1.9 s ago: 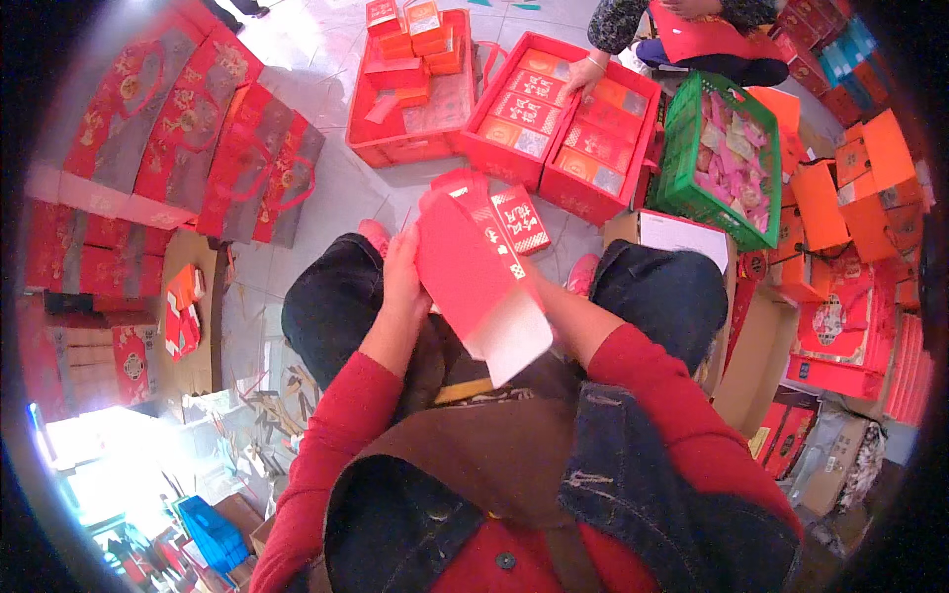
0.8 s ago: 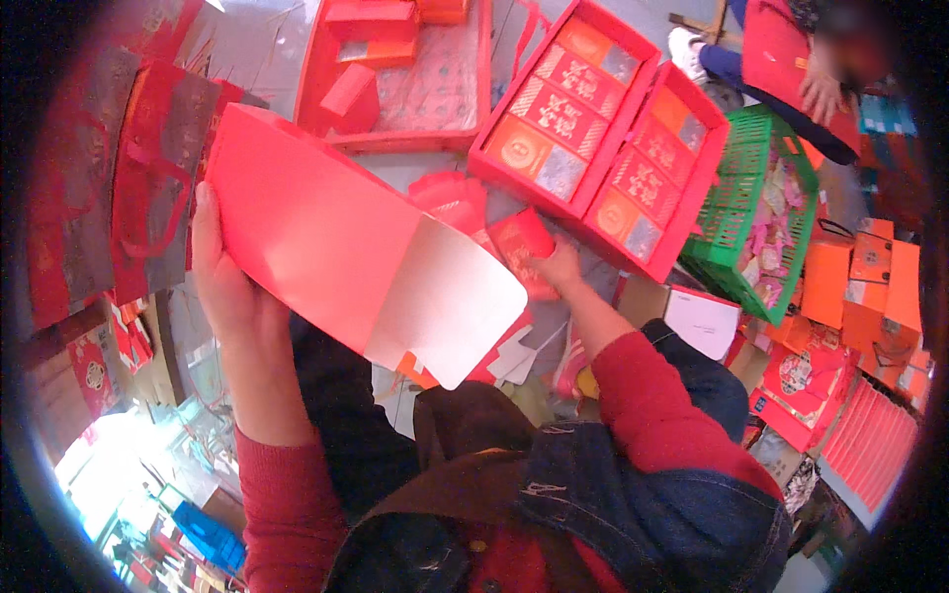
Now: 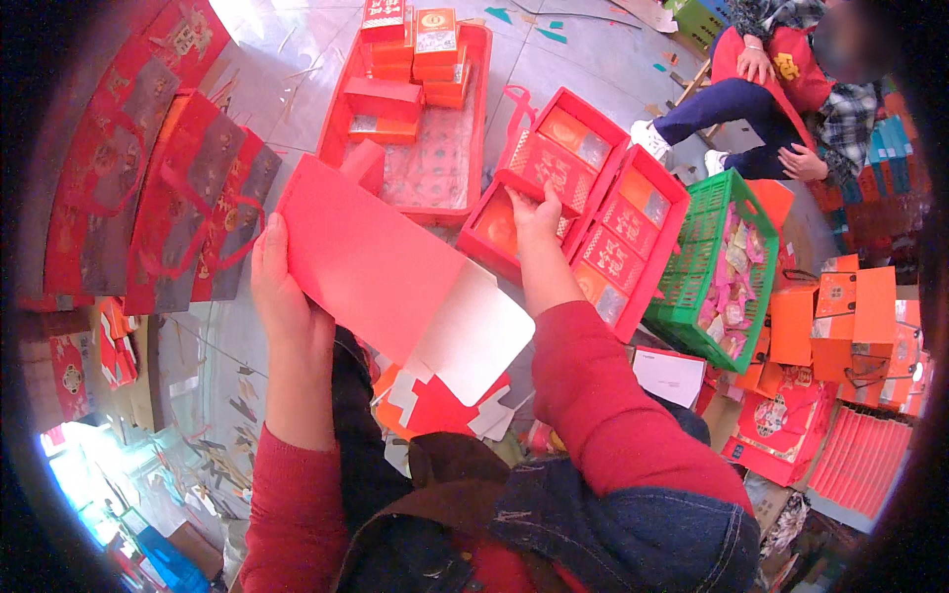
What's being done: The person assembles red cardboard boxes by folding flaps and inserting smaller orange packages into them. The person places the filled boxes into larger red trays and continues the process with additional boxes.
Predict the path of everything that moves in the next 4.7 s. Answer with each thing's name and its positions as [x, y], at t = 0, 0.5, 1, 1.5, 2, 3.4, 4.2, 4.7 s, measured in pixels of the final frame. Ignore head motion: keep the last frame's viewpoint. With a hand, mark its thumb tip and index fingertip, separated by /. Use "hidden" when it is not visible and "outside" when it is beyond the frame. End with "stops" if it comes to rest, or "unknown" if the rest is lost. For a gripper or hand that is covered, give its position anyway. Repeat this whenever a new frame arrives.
red printed carton with white-lined flap: [389, 270] [399, 280] [399, 287] [404, 293] [385, 283] [231, 505] [554, 525] [525, 501]
red printed carton: [547, 169] [557, 177] [562, 186] [545, 185] [391, 396] stops
red gift tray with ribbon handles: [543, 185] [543, 185] [543, 185] [543, 185] [558, 196] [374, 389] [381, 412] [381, 412]
red gift tray with ribbon handles: [626, 240] [626, 240] [626, 240] [626, 240] [640, 230] [382, 270] [375, 257] [375, 257]
left hand: [276, 216]/[295, 205] [280, 220]/[301, 209] [286, 226]/[305, 219] [291, 226]/[312, 218] [268, 235]/[283, 222] [176, 516]/[175, 484] [511, 478]/[512, 454] [515, 496]/[507, 454]
right hand: [549, 178]/[543, 173] [564, 189]/[560, 186] [570, 187]/[573, 206] [548, 191]/[542, 210] [588, 236]/[599, 234] [424, 338]/[426, 321] [592, 563]/[598, 516] [641, 404]/[645, 400]

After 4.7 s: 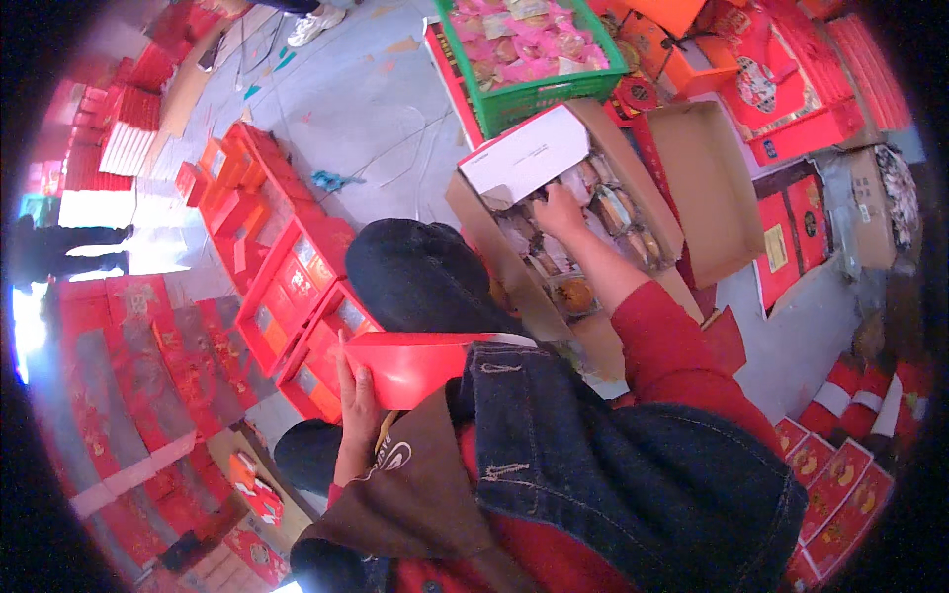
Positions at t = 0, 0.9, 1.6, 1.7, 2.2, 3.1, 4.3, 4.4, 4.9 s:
red printed carton with white-lined flap: [408, 368] [382, 317] [393, 350] [394, 356] [389, 360] [388, 358] [399, 359] [400, 360] [398, 370]
mooncake in clear wrapper: hidden [474, 218] [397, 335] [402, 332] [417, 330] hidden hidden hidden hidden
left hand: [360, 365]/[347, 337] [321, 343]/[327, 326] [344, 374]/[350, 357] [345, 379]/[352, 361] [342, 385]/[345, 369] [348, 355]/[328, 321] [355, 337]/[336, 305] [357, 344]/[338, 310] [354, 347]/[344, 323]
right hand: [536, 197]/[546, 190] [507, 248]/[480, 197] [423, 327]/[387, 330] [429, 323]/[391, 325] [441, 313]/[421, 282] [409, 331]/[386, 279] [360, 323]/[348, 305] [365, 320]/[355, 310] [368, 328]/[352, 321]

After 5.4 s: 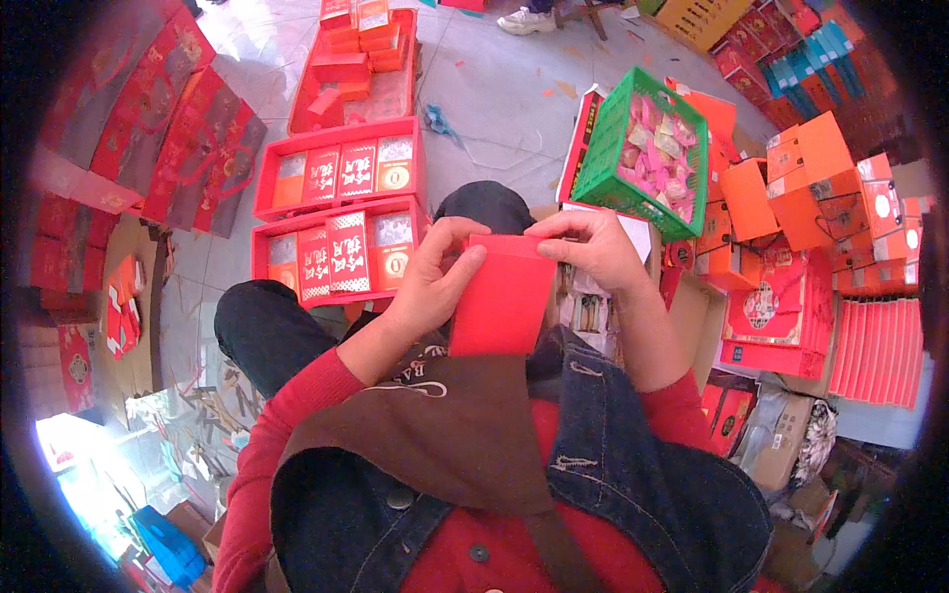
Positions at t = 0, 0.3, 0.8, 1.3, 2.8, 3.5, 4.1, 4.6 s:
red printed carton with white-lined flap: [503, 294] [502, 293] [497, 294] [497, 292] [340, 233] [304, 262] [328, 262] [307, 248]
left hand: [479, 252]/[482, 233] [475, 251]/[481, 224] [483, 254]/[474, 215] [486, 262]/[467, 209] [296, 249]/[322, 239] [296, 268]/[291, 262] [321, 274]/[309, 263] [352, 255]/[344, 237]
right hand: [542, 247]/[534, 236] [529, 248]/[519, 232] [520, 245]/[513, 224] [513, 235]/[502, 222] [355, 259]/[348, 237] [410, 258]/[415, 249] [387, 246]/[391, 231] [624, 295]/[622, 300]

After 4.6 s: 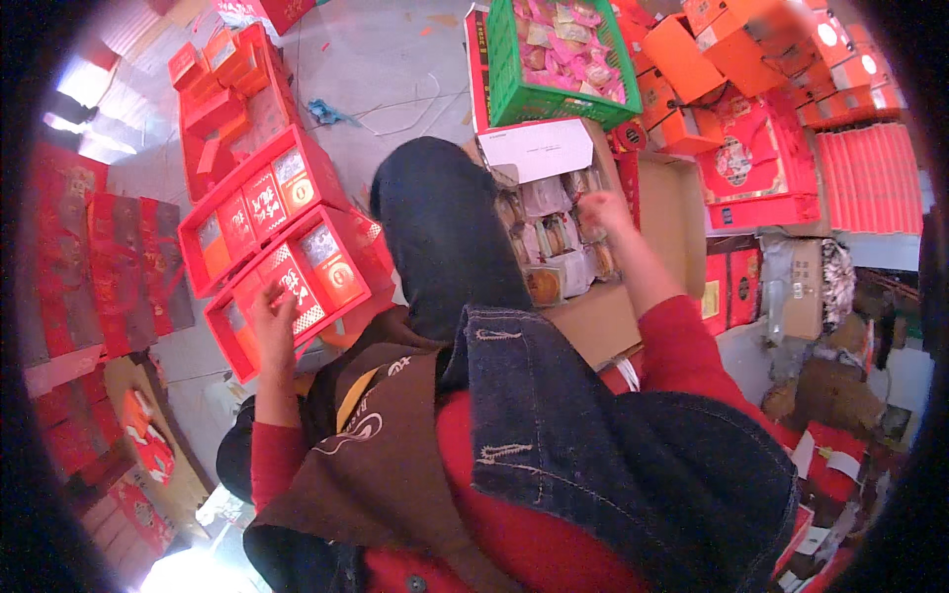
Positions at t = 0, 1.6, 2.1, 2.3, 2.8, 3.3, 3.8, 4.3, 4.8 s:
orange and silver mooncake box: hidden [215, 60] [204, 73] [204, 70] [167, 187] [223, 216] [294, 288] [271, 291] [273, 315]
orange and silver mooncake box: hidden [241, 67] [229, 79] [230, 76] [211, 201] [259, 332] [258, 349] [252, 355] [245, 356]
left hand: [289, 295]/[276, 280] [180, 333]/[183, 331] [184, 330]/[187, 327] [182, 324]/[184, 319] [200, 253]/[198, 249] [252, 347]/[244, 336] [250, 364]/[249, 354] [244, 366]/[244, 360] [237, 367]/[235, 360]
right hand: [582, 200]/[582, 205] [234, 41]/[238, 48] [222, 56]/[227, 64] [225, 55]/[229, 61] [235, 151]/[231, 165] [296, 184]/[292, 181] [347, 258]/[352, 251] [313, 221]/[294, 237] [325, 296]/[311, 290]

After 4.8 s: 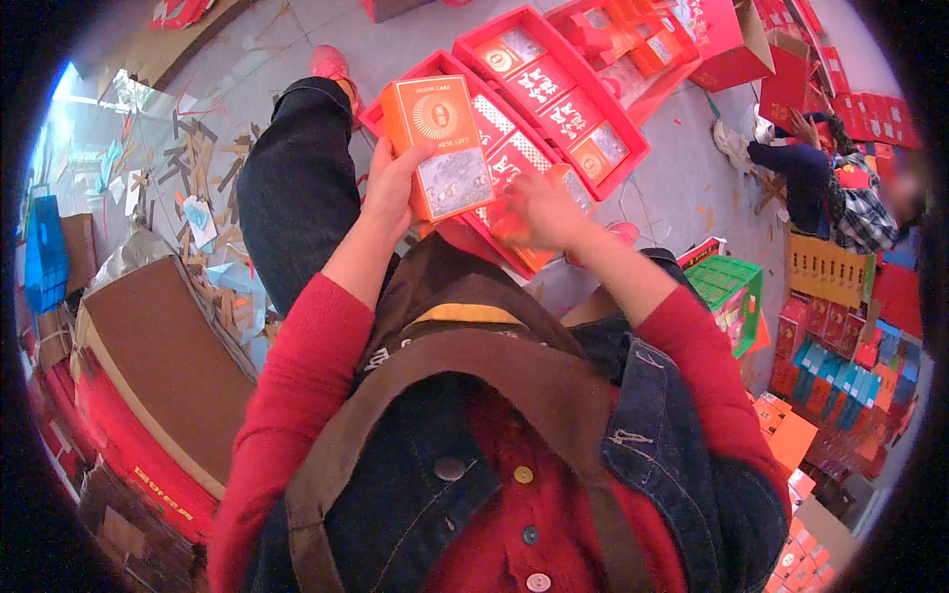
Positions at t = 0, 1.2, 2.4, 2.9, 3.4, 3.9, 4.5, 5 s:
orange and silver mooncake box: [439, 147] [430, 135] [395, 111] [394, 103] [453, 105] [433, 126] outside outside
left hand: [428, 141]/[418, 125] [420, 133]/[408, 122] [371, 106]/[370, 96] [380, 78]/[350, 77] [389, 111]/[378, 101] [405, 152]/[385, 143] [381, 119]/[376, 124] [384, 141]/[382, 128]
right hand: [514, 226]/[511, 205] [490, 255]/[502, 224] [500, 198]/[503, 168] [458, 144]/[458, 115] [481, 63]/[475, 55] [440, 99]/[447, 72] [547, 246]/[551, 244] [547, 259]/[545, 248]

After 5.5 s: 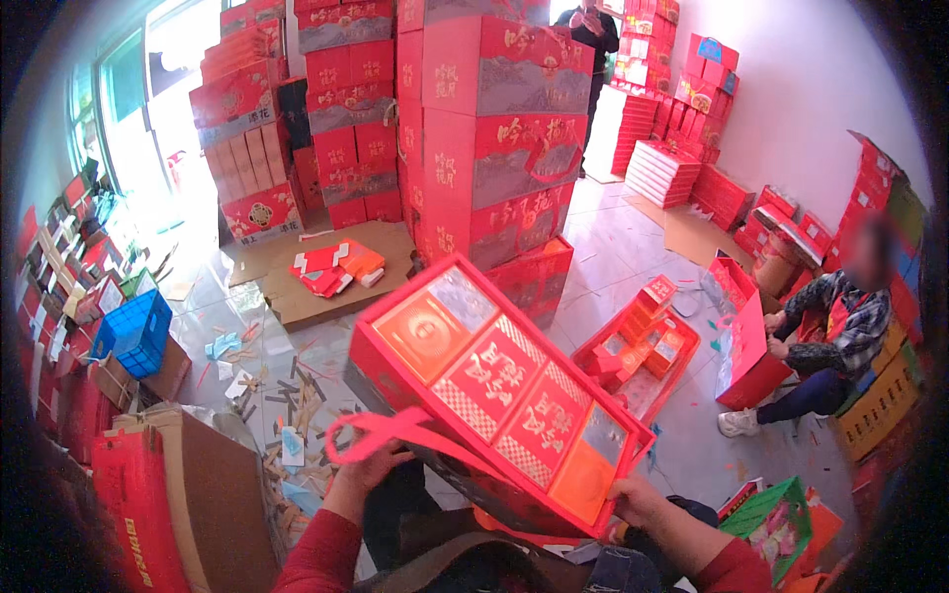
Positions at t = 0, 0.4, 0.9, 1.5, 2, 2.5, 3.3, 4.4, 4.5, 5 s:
red gift tray with ribbon handles: [504, 400] [433, 322] [408, 329] [420, 331] stops
red printed carton: hidden hidden hidden [603, 353] [611, 384] [653, 348] [569, 404] stops
red printed carton: hidden hidden hidden [595, 360] [595, 360] [595, 360] [595, 360] [629, 357] [627, 370] [592, 431]
left hand: [359, 415]/[391, 401] [359, 346]/[337, 331] [463, 346]/[454, 316] [491, 350]/[494, 335] [513, 376]/[518, 371] [527, 371]/[530, 366] [525, 361]/[526, 360] [541, 370]/[543, 366] [543, 368]/[544, 364] [536, 370]/[537, 367]
right hand: [604, 500]/[588, 478] [508, 401]/[495, 393] [411, 375]/[408, 379] [592, 381]/[592, 379] [617, 388]/[629, 376] [654, 369]/[651, 370] [569, 425]/[570, 430] [654, 355]/[656, 358] [652, 367]/[656, 365] [585, 447]/[606, 430]

